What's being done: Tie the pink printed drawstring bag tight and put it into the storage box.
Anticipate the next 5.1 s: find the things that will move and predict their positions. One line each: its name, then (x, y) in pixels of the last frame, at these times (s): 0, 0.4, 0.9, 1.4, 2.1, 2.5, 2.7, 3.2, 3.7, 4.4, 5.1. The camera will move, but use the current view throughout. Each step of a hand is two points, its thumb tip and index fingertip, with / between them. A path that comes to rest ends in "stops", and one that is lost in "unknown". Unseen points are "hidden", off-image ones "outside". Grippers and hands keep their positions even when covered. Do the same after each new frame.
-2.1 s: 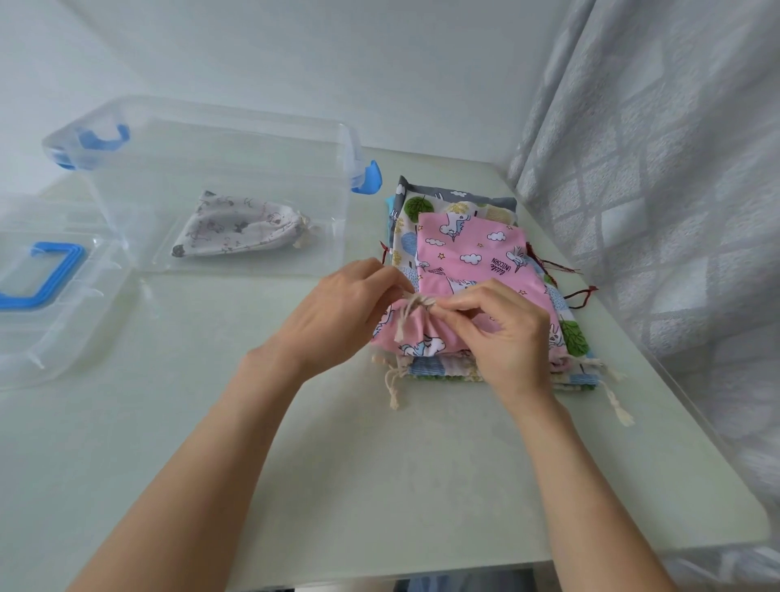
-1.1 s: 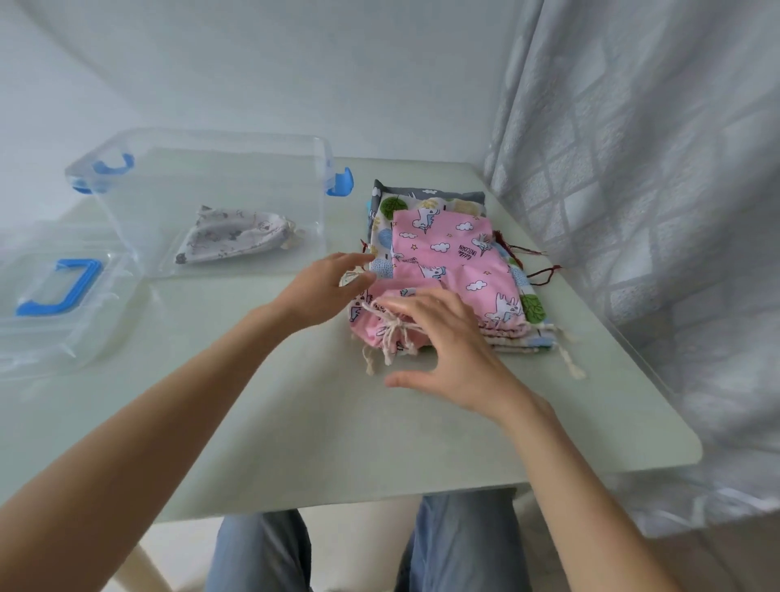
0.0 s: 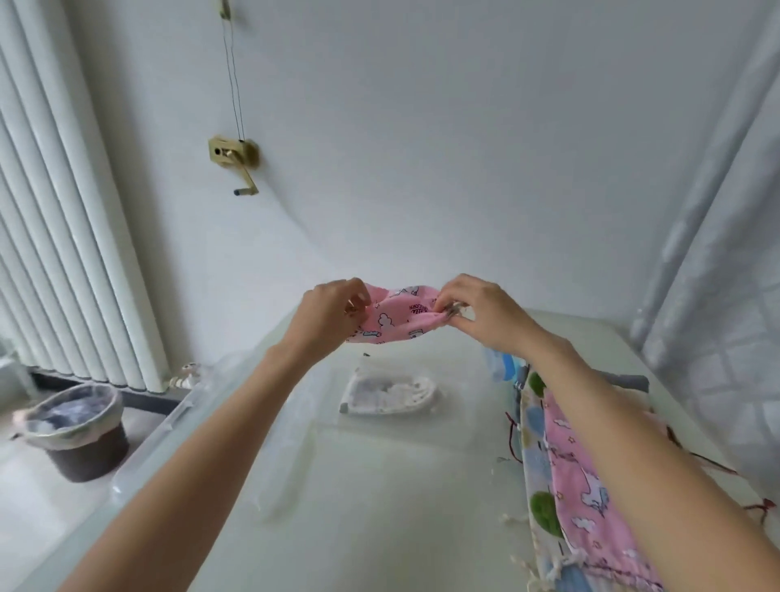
small pink unicorn drawstring bag: (400, 312) (387, 386) stops
larger pink unicorn drawstring bag: (594, 498) (594, 498) (629, 485) (633, 497) (639, 489) (631, 481) (625, 482) (618, 474) (623, 484) (608, 462) (626, 470)
left hand: (359, 311)/(365, 304) (370, 312)/(372, 311) (569, 546)/(550, 514) (527, 510)/(527, 517) (515, 443)/(527, 471) (490, 441)/(487, 457) (545, 495)/(530, 508) (550, 519)/(556, 516) (536, 452)/(564, 461) (531, 470)/(536, 432) (572, 524)/(588, 515)
right hand: (444, 319)/(436, 312) (453, 335)/(428, 342) (625, 527)/(600, 517) (694, 591)/(702, 559) (729, 553)/(717, 550) (737, 530)/(761, 553) (656, 533)/(669, 553) (619, 546)/(621, 545) (641, 511)/(614, 481) (554, 457)/(549, 454) (592, 507)/(585, 503)

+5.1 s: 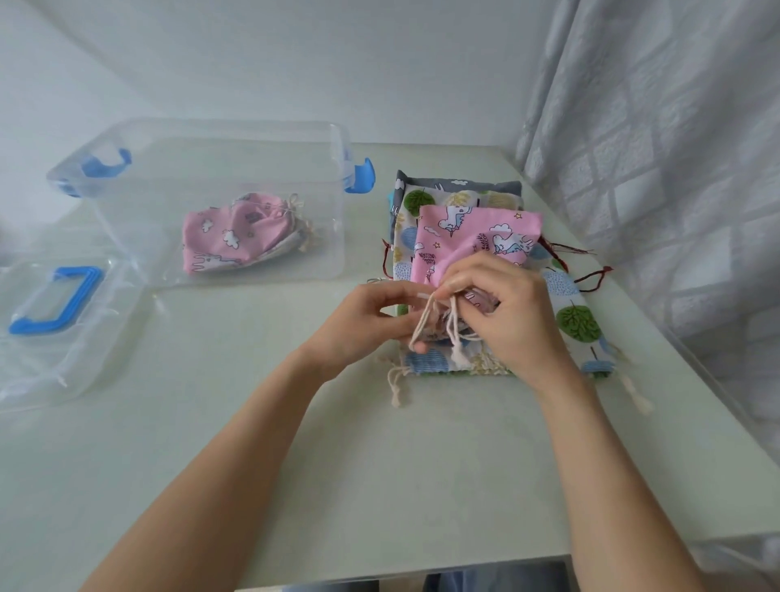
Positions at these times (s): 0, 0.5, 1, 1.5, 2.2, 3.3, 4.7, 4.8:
left hand: (430, 314)/(443, 301) (349, 237)/(357, 244) (366, 275)/(367, 281) (420, 340)/(411, 326) (407, 325)/(405, 322) (416, 328)/(428, 332) (422, 297)/(419, 297) (429, 304)/(422, 298)
right hand: (450, 294)/(441, 290) (487, 266)/(480, 261) (531, 246)/(519, 267) (435, 343)/(448, 334) (458, 320)/(476, 329) (441, 313)/(439, 300) (435, 292)/(429, 314) (436, 293)/(427, 313)

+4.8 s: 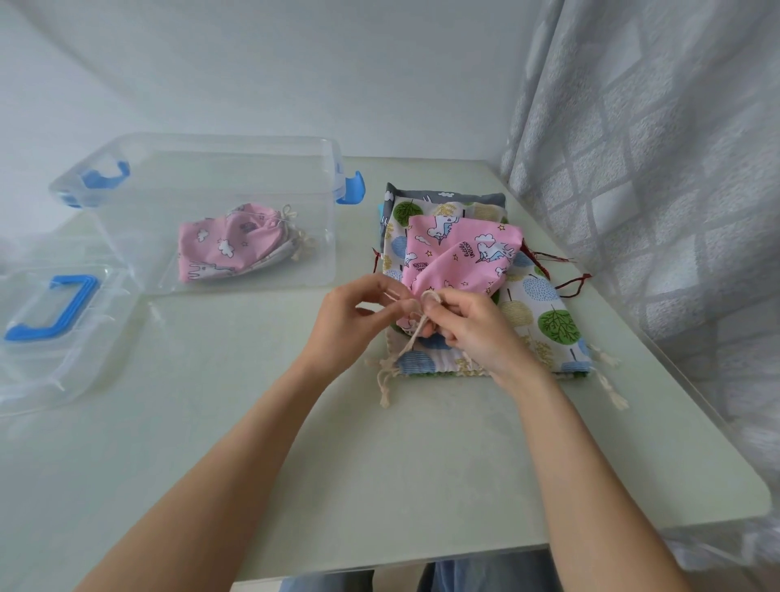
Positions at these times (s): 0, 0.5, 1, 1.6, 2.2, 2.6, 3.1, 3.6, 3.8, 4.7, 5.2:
larger pink unicorn drawstring bag: (457, 258) (458, 256) (456, 254) (457, 252) (454, 256) (454, 255) (452, 255) (446, 255) (446, 260) (455, 263) (471, 272)
left hand: (416, 307)/(409, 302) (424, 316)/(422, 316) (420, 314)/(421, 315) (412, 296)/(410, 304) (410, 289)/(429, 297) (409, 292)/(413, 300) (414, 294)/(423, 284) (378, 269)/(379, 291) (369, 265)/(377, 286) (386, 261)/(404, 259) (462, 231)/(461, 215)
right hand: (422, 297)/(414, 317) (424, 295)/(418, 307) (420, 311)/(418, 307) (428, 293)/(425, 289) (424, 283)/(433, 280) (427, 287)/(434, 292) (429, 286)/(436, 292) (434, 284)/(451, 287) (438, 287)/(451, 290) (413, 317)/(420, 284) (505, 301)/(509, 288)

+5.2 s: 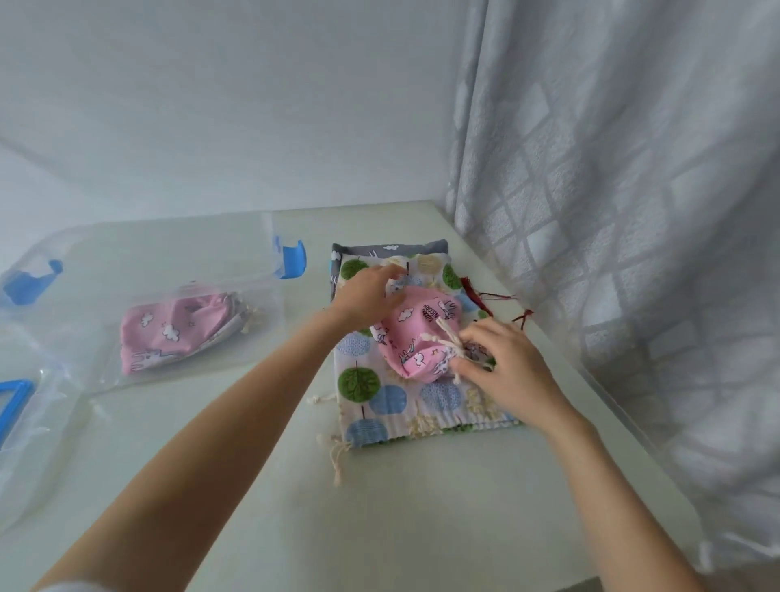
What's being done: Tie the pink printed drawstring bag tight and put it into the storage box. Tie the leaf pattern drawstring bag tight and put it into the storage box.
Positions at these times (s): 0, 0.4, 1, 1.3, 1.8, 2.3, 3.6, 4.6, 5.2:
larger pink unicorn drawstring bag: (417, 330) (430, 321) (188, 209) (148, 251) (153, 313) stops
leaf pattern drawstring bag: (408, 385) (408, 385) (408, 385) (408, 385) (408, 385) (417, 367) (402, 374) (378, 350) (360, 341)
left hand: (406, 289)/(405, 271) (415, 286)/(398, 292) (103, 179)/(97, 163) (81, 224)/(86, 210) (167, 242)/(173, 235) (382, 453)/(368, 419) (323, 397)/(319, 404) (250, 349)/(246, 362) (297, 377)/(297, 364)
right hand: (448, 360)/(451, 345) (478, 342)/(470, 323) (312, 190)/(295, 164) (236, 221)/(221, 220) (278, 236)/(253, 242) (499, 414)/(474, 397) (527, 400)/(519, 391) (493, 317)/(485, 338) (381, 380)/(396, 373)

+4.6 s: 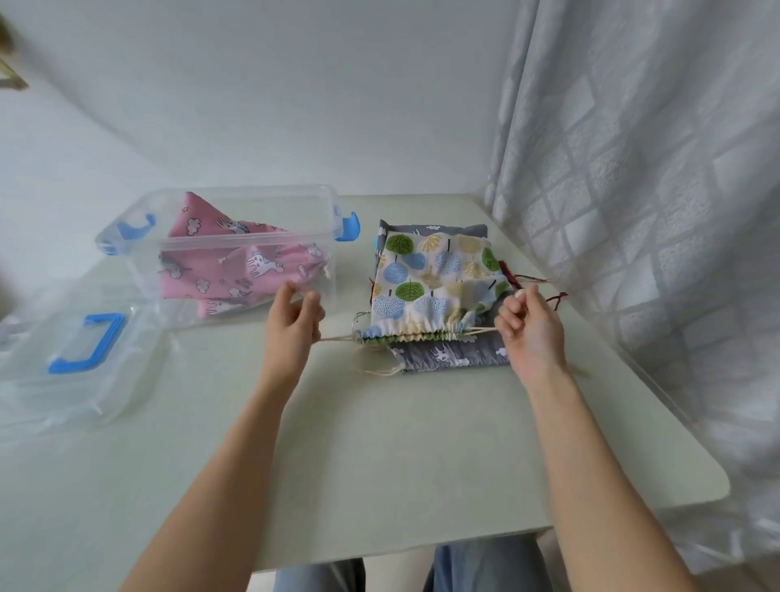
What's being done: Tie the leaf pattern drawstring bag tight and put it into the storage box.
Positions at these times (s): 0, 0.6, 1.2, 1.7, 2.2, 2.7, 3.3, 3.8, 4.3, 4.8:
leaf pattern drawstring bag: (433, 283) (430, 277) (431, 280) (434, 267) stops
left hand: (310, 295)/(308, 304) (351, 321)/(348, 313) (340, 326)/(335, 334) (280, 292)/(294, 289) (307, 305)/(274, 270) (371, 313)/(363, 303) (332, 283)/(337, 290) (376, 325)/(374, 314) (369, 315)/(377, 323) (369, 320)/(370, 314)
right hand: (530, 285)/(523, 300) (424, 333)/(437, 330) (450, 318)/(457, 315) (359, 294)/(354, 288) (327, 302)/(316, 306) (377, 288)/(367, 295) (371, 291)/(364, 309) (374, 305)/(370, 305) (377, 308)/(373, 303) (370, 306)/(364, 293)

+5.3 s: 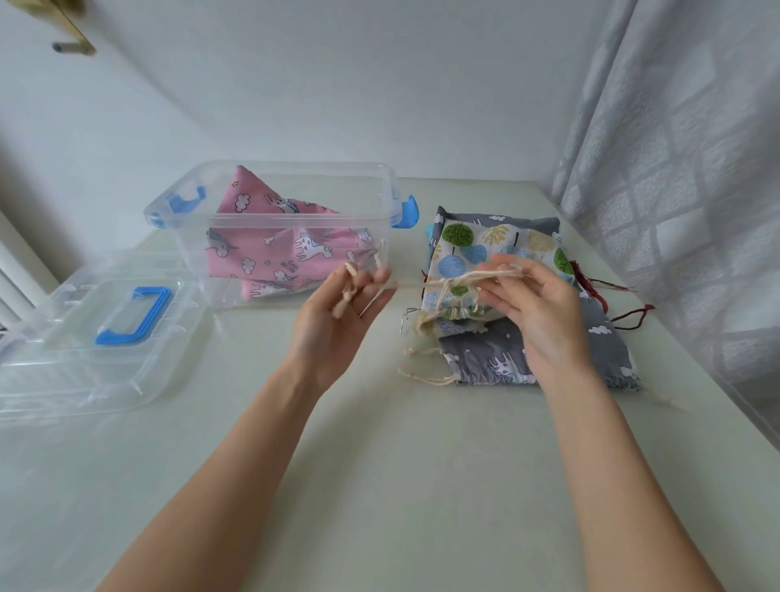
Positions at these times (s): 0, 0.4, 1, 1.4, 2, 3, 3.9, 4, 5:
left hand: (350, 265)/(351, 279) (426, 330)/(416, 333) (422, 325)/(415, 325) (418, 315)/(413, 325) (409, 314)/(408, 325) (420, 330)/(430, 287) (432, 314)/(424, 293) (437, 329)/(429, 295) (462, 302)/(464, 303)
right hand: (499, 268)/(490, 257) (532, 261)/(518, 254) (475, 312)/(471, 320) (471, 291)/(466, 309) (447, 288)/(433, 298) (423, 307)/(423, 307) (442, 292)/(432, 305) (441, 293)/(431, 304) (464, 305)/(465, 293)

